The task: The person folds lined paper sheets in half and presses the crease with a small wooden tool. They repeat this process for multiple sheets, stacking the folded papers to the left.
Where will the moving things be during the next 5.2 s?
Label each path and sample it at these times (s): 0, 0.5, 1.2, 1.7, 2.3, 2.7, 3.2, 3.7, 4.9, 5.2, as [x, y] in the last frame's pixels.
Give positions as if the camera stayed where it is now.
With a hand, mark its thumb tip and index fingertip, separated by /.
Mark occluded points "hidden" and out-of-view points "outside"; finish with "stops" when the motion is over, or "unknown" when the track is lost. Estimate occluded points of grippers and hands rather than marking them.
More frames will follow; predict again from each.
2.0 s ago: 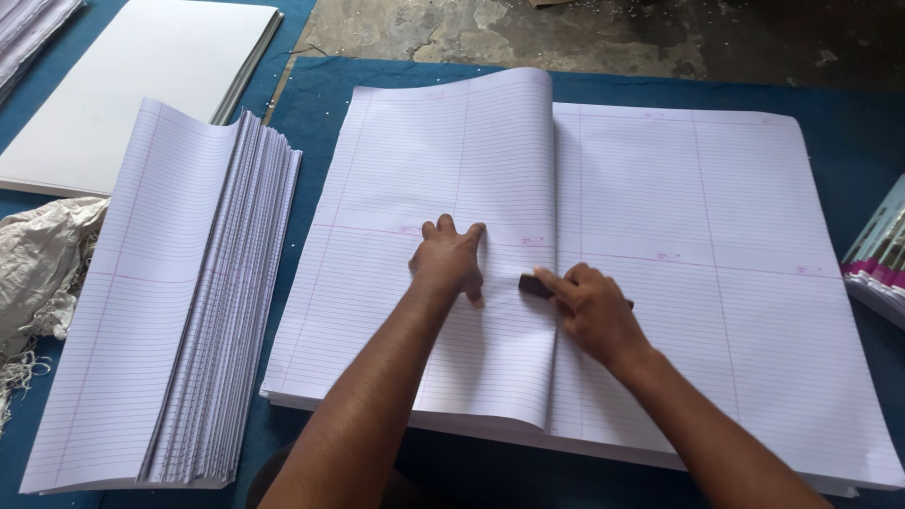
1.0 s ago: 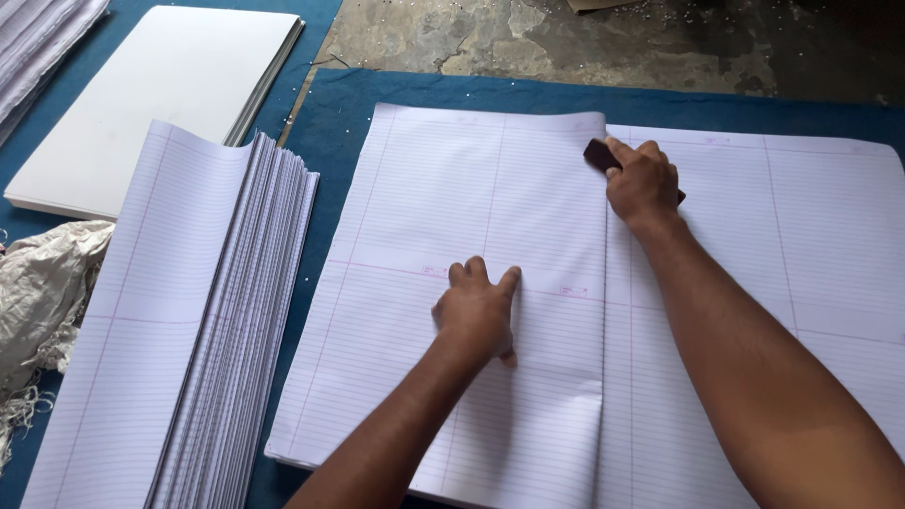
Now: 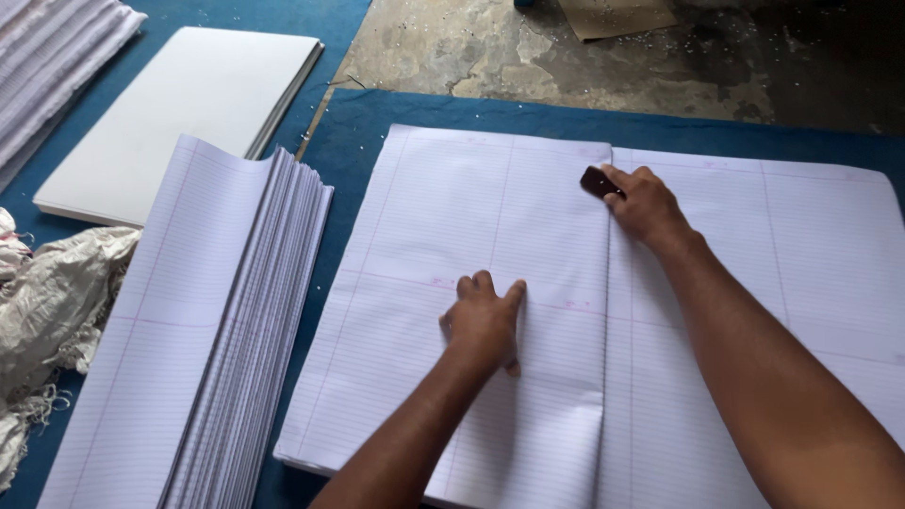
dark wooden creasing tool: [622, 195] [619, 283] [630, 425] outside [662, 507] [808, 426] [828, 444] [841, 439] stops
folded lined paper sheets: [474, 290] [465, 299] [463, 307] [466, 307] [464, 301] [463, 301] [463, 301] [471, 301] [582, 325] [560, 316]
left hand: [515, 378]/[522, 282] [516, 383]/[513, 289] [512, 380]/[490, 332] [511, 373]/[487, 333] [511, 375]/[488, 335] [510, 377]/[487, 335] [514, 378]/[486, 340] [455, 339]/[434, 318] [434, 331]/[431, 317] [438, 326]/[435, 314]
right hand: [606, 196]/[606, 164] [595, 279]/[583, 245] [599, 416]/[572, 379] [607, 506]/[572, 468] [635, 491]/[598, 448] [791, 396]/[794, 360] [765, 384]/[767, 365] [596, 328]/[618, 328] [725, 327]/[722, 341] [639, 325]/[648, 318]

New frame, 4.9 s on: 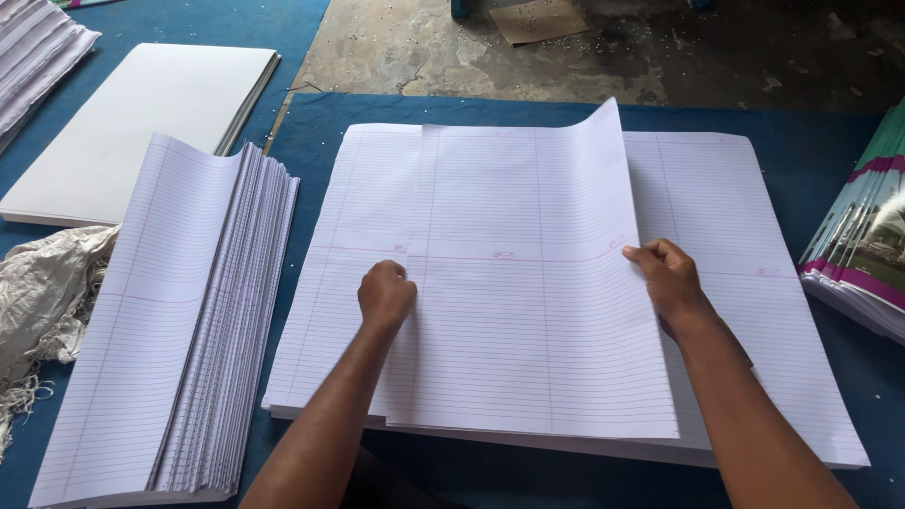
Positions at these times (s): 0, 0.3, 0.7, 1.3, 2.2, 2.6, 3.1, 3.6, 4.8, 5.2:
folded lined paper sheets: [523, 266] [506, 261] [495, 261] [477, 253] stops
left hand: [405, 287]/[402, 277] [407, 283]/[404, 274] [403, 281]/[408, 273] [420, 276]/[412, 271] [426, 282]/[412, 275] [421, 281]/[412, 274] [419, 279]/[412, 271] [418, 274]/[411, 273] [411, 275]/[411, 272] [409, 272]/[413, 261]
right hand: [625, 248]/[626, 262] [560, 251]/[570, 251] [525, 279]/[552, 235] [475, 289]/[493, 242] [486, 271]/[506, 231] [482, 273]/[502, 231] stops

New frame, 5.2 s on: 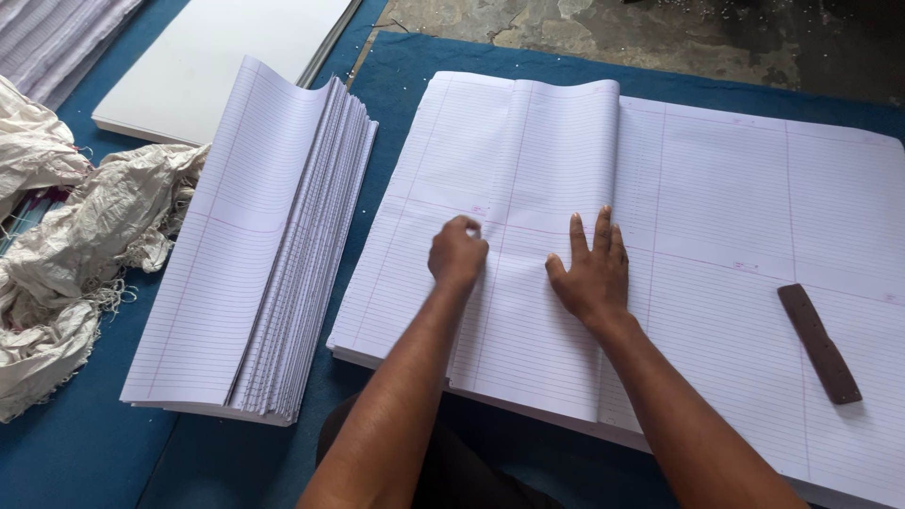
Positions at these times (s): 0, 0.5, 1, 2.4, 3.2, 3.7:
dark wooden creasing tool: [820, 344] [820, 344] [814, 348] [626, 271] [628, 141] [628, 105]
left hand: [476, 243]/[480, 232] [496, 240]/[499, 239] [517, 286]/[501, 253] [514, 272]/[537, 209] [514, 255]/[538, 208] [517, 241]/[540, 208]
right hand: [550, 257]/[578, 215] [647, 252]/[657, 227] [782, 343]/[810, 337] [601, 285]/[594, 254] [609, 161]/[612, 134] [616, 120]/[629, 97]

